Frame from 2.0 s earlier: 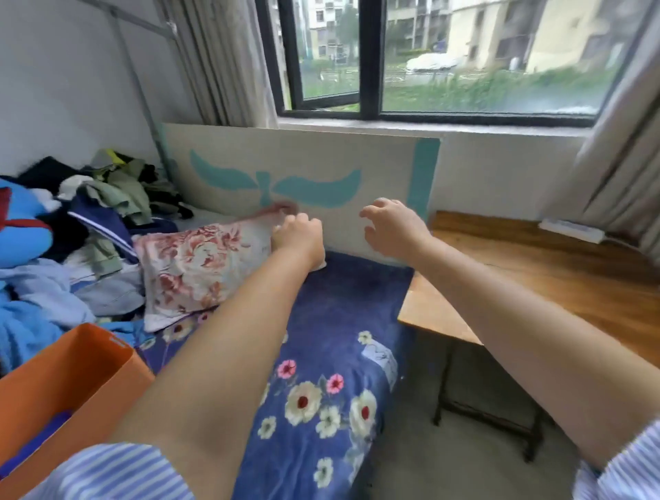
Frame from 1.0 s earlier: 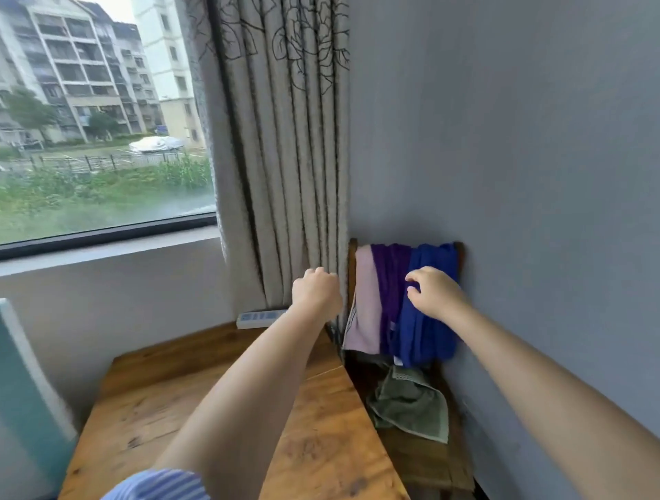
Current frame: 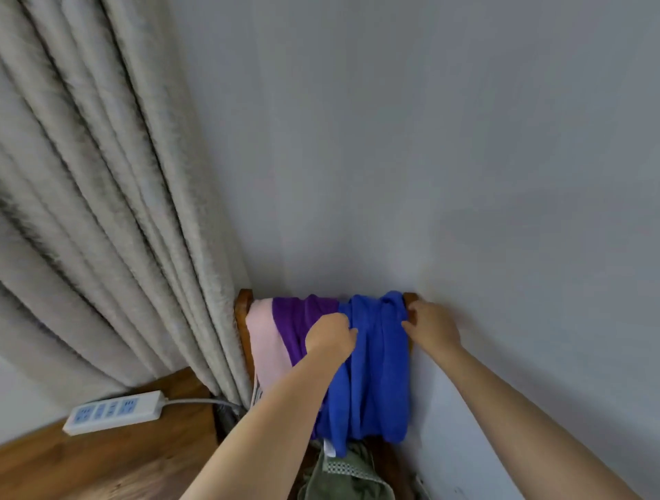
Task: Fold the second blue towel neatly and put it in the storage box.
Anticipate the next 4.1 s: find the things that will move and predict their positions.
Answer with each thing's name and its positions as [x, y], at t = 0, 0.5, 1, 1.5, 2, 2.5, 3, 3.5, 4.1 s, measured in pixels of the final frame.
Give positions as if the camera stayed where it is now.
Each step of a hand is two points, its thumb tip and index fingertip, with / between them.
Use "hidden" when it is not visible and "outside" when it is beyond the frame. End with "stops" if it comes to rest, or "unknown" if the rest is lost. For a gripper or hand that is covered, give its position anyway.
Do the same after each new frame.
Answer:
blue towel: [375, 363] [382, 363] [360, 365] [344, 281] [72, 443] outside outside outside outside
left hand: [347, 325]/[343, 338] [371, 313]/[368, 328] [342, 308]/[343, 321] [265, 183]/[276, 191] outside outside outside outside unknown
right hand: [404, 318]/[409, 315] [405, 323]/[402, 311] [390, 312]/[387, 307] [374, 167]/[363, 161] [46, 320]/[32, 307] outside outside outside outside

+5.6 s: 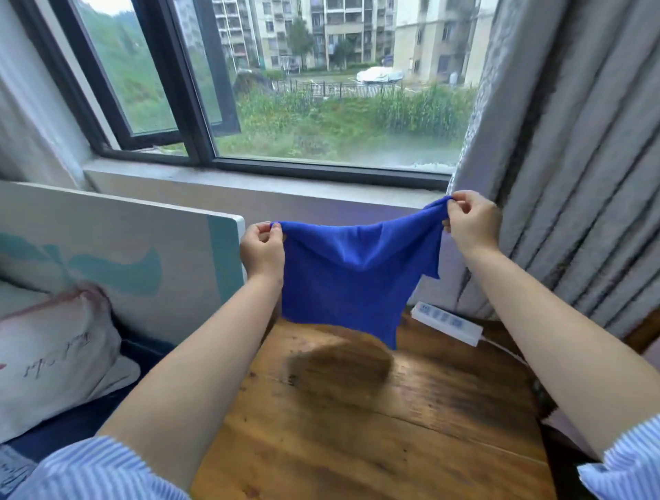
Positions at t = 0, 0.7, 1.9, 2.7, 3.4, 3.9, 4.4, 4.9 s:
blue towel: [353, 272] [326, 462] [345, 475] [336, 442] [342, 419] [342, 417] stops
left hand: [274, 227]/[277, 231] outside [291, 418]/[293, 418] [283, 377]/[275, 372] [284, 348]/[285, 353] [292, 352]/[292, 354] [285, 352]/[288, 351] [280, 356]/[285, 357]
right hand: [453, 201]/[445, 199] outside [420, 430]/[417, 423] [407, 391]/[399, 393] [402, 359]/[400, 363] [405, 365]/[402, 369] [399, 360]/[397, 363] [389, 367]/[390, 372]

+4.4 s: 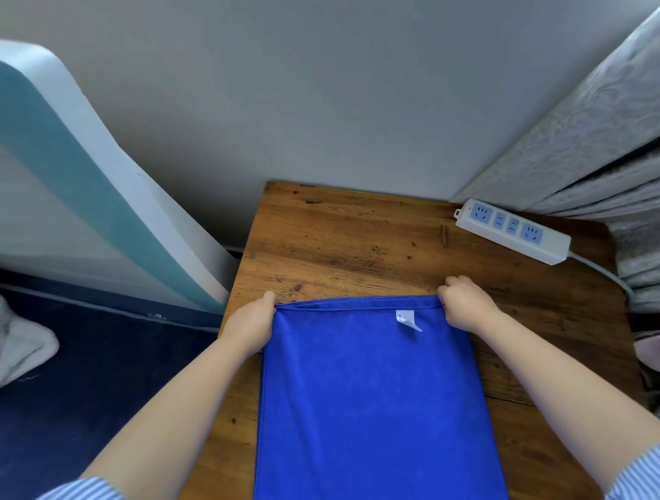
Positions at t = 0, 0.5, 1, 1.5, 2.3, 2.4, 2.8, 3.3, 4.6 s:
blue towel: [375, 400] [374, 398] [373, 409] [375, 439] [449, 283] [449, 290] [416, 388] [428, 256] [383, 390]
left hand: [270, 309]/[273, 303] [263, 318]/[271, 313] [255, 319]/[261, 316] [238, 338]/[243, 339] [72, 197]/[117, 184] [35, 187]/[83, 169] [128, 212]/[154, 204] [161, 146]/[180, 134] [250, 487]/[252, 483]
right hand: [447, 300]/[442, 301] [436, 316]/[438, 323] [450, 308]/[448, 313] [478, 340]/[475, 341] outside outside outside outside outside

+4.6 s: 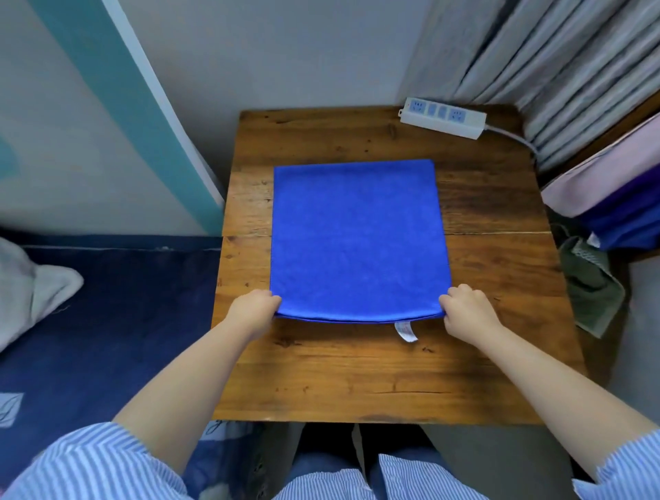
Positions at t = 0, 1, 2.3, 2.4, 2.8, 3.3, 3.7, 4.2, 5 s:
blue towel: [358, 242] [359, 236] [359, 252] [359, 253] [361, 259] [361, 259] [360, 257] [362, 253] [362, 292]
left hand: [268, 310]/[270, 311] [282, 290]/[279, 292] [290, 320]/[287, 319] [297, 305]/[293, 305] [319, 234]/[316, 220] [324, 190]/[318, 174] [289, 186]/[285, 169] [277, 178]/[277, 179] [273, 315]/[274, 311]
right hand: [446, 305]/[442, 303] [426, 338]/[418, 323] [427, 307]/[419, 308] [422, 292]/[414, 292] [375, 233]/[369, 215] [368, 192]/[365, 173] [417, 180]/[411, 161] [439, 169]/[432, 170] [477, 303]/[470, 302]

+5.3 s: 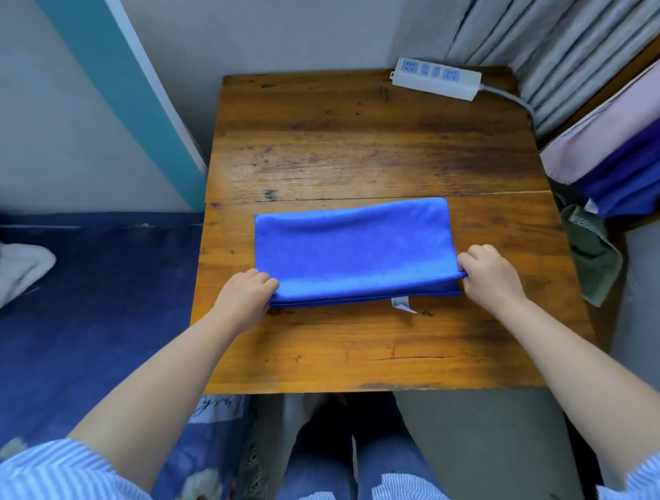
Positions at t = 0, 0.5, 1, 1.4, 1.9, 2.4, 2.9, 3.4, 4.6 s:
blue towel: [356, 254] [355, 257] [353, 258] [353, 258] [353, 258] [353, 258] [353, 258] [353, 258] [392, 264]
left hand: [263, 292]/[266, 287] [270, 311]/[269, 300] [317, 240]/[322, 218] [326, 247]/[322, 218] [299, 242]/[287, 217] [298, 243]/[286, 218] [297, 241]/[284, 218] [343, 287]/[331, 254] [394, 217]/[391, 196]
right hand: [476, 269]/[469, 269] [481, 317]/[470, 305] [379, 241]/[369, 224] [358, 240]/[360, 210] [361, 231]/[370, 203] [355, 231]/[357, 203] [435, 220]/[447, 200] [431, 286]/[453, 267] [481, 253]/[481, 252]

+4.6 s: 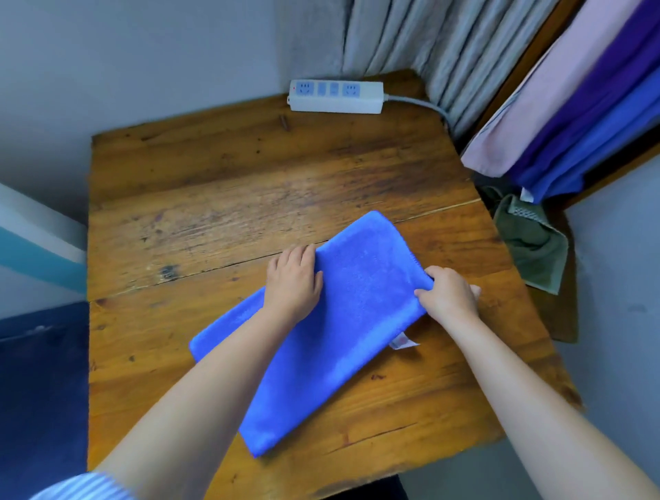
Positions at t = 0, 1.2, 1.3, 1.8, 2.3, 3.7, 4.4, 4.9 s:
blue towel: [325, 325] [321, 348] [318, 354] [312, 349] [302, 359] [324, 362] outside hidden
left hand: [317, 268]/[310, 241] [248, 302]/[258, 304] [229, 331]/[239, 333] [222, 356]/[233, 343] [259, 352]/[240, 322] [259, 379]/[248, 382] outside unknown
right hand: [422, 287]/[421, 285] [353, 372]/[350, 354] [345, 394]/[344, 378] [334, 473]/[322, 456] [351, 350]/[330, 335] [301, 299]/[298, 295] outside unknown

